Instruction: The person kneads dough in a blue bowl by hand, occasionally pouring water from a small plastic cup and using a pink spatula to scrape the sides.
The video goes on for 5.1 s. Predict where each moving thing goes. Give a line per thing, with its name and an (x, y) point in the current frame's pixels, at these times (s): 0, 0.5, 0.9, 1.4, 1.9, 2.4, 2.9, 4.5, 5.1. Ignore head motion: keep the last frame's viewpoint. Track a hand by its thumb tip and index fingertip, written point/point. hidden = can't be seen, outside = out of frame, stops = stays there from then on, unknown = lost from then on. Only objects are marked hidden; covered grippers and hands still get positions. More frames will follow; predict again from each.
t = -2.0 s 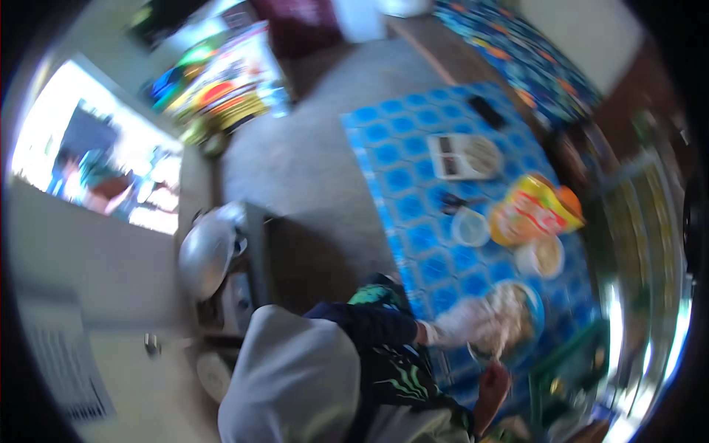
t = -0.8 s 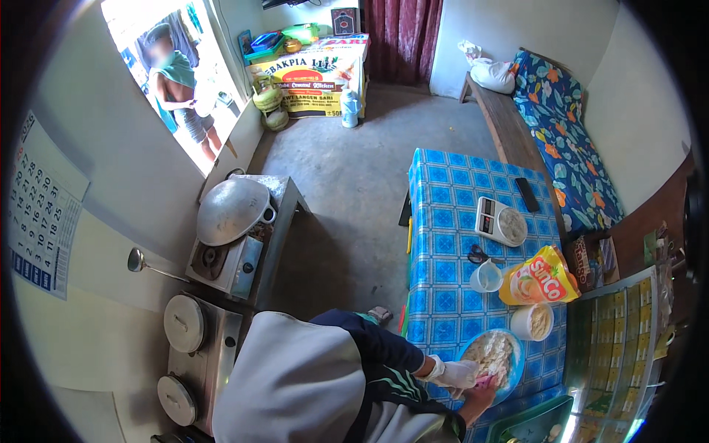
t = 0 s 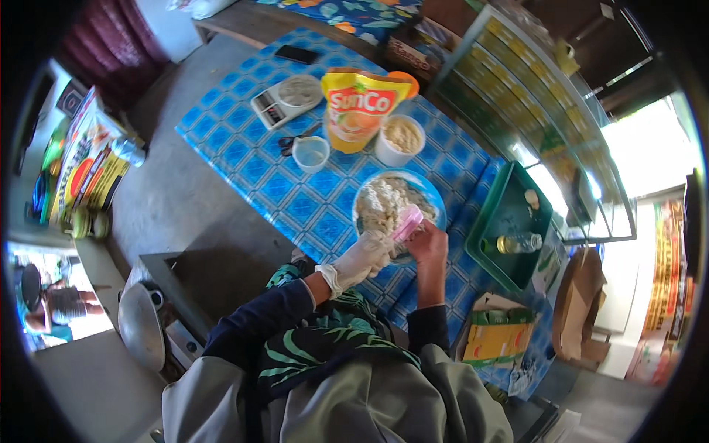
pink spatula: (403, 228) (418, 227) (417, 229) (418, 222) (385, 233) (397, 225) (401, 213) (326, 171) (301, 157)
left hand: (392, 241)/(392, 253) (393, 267)/(399, 257) (403, 248)/(402, 255) (394, 259)/(395, 252) (370, 257)/(363, 261) (384, 239)/(382, 252) (387, 233)/(386, 234) (310, 195)/(319, 197) (291, 152)/(287, 162)
right hand: (424, 222)/(419, 212) (418, 227)/(414, 221) (426, 207)/(419, 207) (403, 231)/(404, 225) (415, 219)/(416, 217) (415, 215)/(425, 223) (399, 221)/(412, 219) (405, 225)/(408, 232) (396, 228)/(396, 213)

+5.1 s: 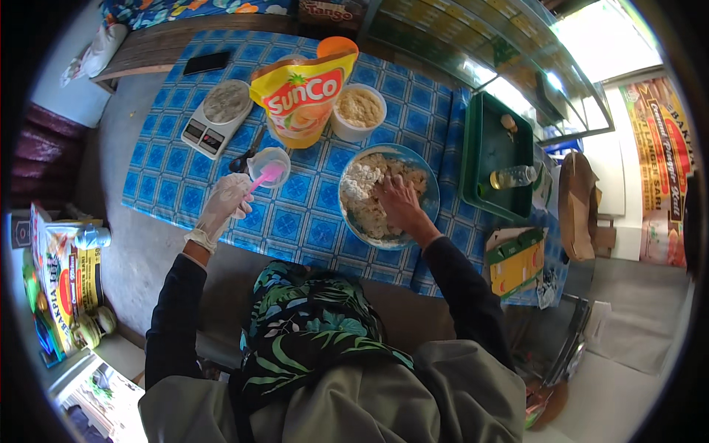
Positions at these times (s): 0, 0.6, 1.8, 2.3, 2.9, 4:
left hand: (249, 179)/(250, 191) (321, 204)/(321, 194) (349, 149)/(360, 140) (331, 168)/(334, 157) (332, 167)/(342, 158) (346, 167)/(342, 157)
right hand: (386, 203)/(381, 188) (387, 200)/(389, 191) (400, 166)/(401, 163) (380, 161)/(383, 160) (351, 218)/(350, 213) (406, 218)/(401, 216)

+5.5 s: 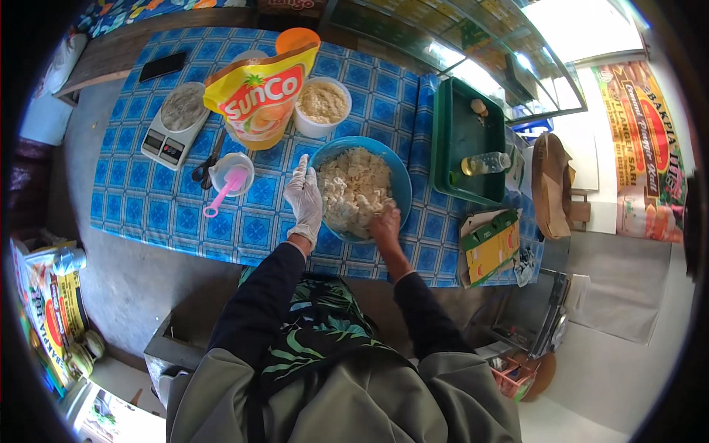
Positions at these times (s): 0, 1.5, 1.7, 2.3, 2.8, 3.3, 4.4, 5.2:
right hand: (375, 215)/(380, 204) (351, 180)/(356, 166) (336, 179)/(339, 173) (365, 219)/(346, 198) (343, 180)/(345, 179) (342, 230)/(329, 219) (316, 204)/(318, 193) (353, 204)/(348, 196)

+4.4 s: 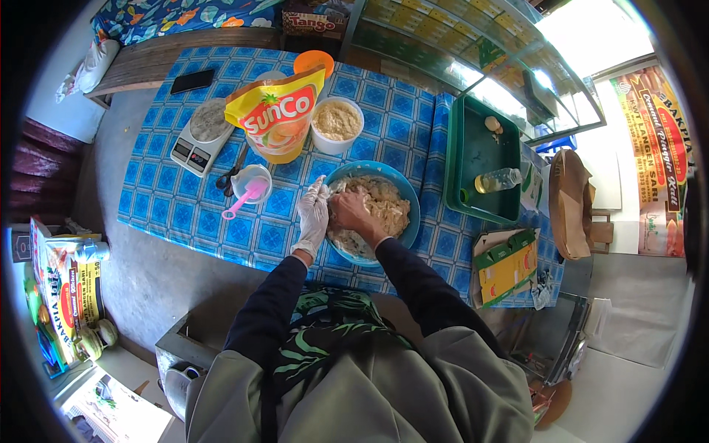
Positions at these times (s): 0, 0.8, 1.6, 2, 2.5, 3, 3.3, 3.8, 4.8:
left hand: (319, 185)/(323, 176) (319, 190)/(322, 179) (317, 186)/(322, 178) (320, 191)/(324, 181) (312, 198)/(319, 186) (314, 202)/(318, 191) (314, 203)/(316, 193) (313, 199)/(315, 188) (315, 201)/(319, 193)
right hand: (332, 218)/(335, 208) (367, 219)/(362, 211) (388, 218)/(371, 203) (375, 220)/(374, 198) (375, 214)/(372, 207) (354, 256)/(346, 239) (351, 250)/(351, 246) (386, 244)/(375, 222) (366, 236)/(373, 213)

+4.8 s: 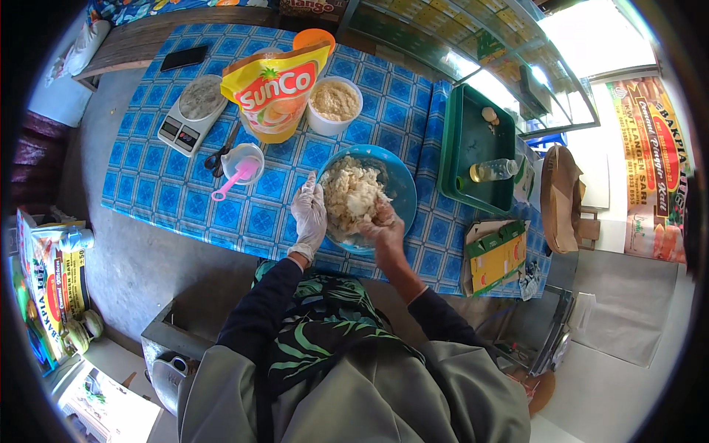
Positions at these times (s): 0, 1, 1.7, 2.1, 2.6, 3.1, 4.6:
left hand: (308, 183)/(312, 175) (334, 163)/(336, 151) (315, 201)/(310, 187) (311, 192)/(308, 182) (309, 192)/(305, 181) (312, 192)/(308, 180) (309, 182)/(310, 172)
right hand: (361, 220)/(368, 197) (355, 226)/(348, 213) (355, 188)/(358, 158) (328, 201)/(326, 197) (389, 215)/(382, 207) (345, 189)/(342, 184) (389, 221)/(381, 214)

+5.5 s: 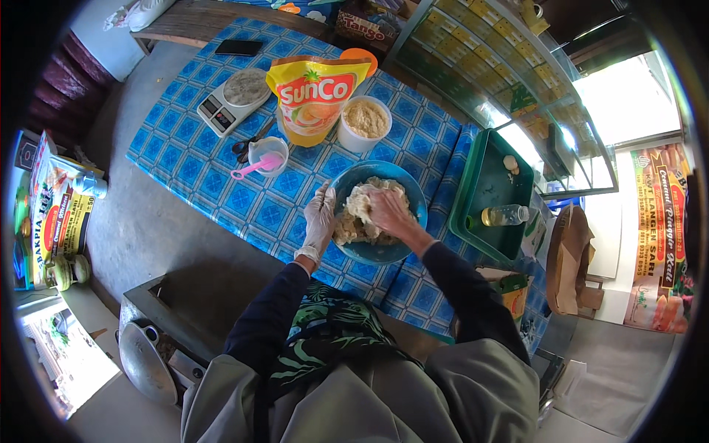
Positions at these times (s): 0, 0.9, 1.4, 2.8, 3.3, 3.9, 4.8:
lump of dough: (369, 212) (362, 217) (376, 219) (383, 204) (372, 213) (380, 221) (367, 213)
right hand: (367, 210)/(360, 198) (374, 212)/(374, 199) (384, 227)/(388, 208) (384, 205)/(394, 197) (364, 182)/(357, 177) (400, 227)/(394, 219) (378, 221)/(377, 214)

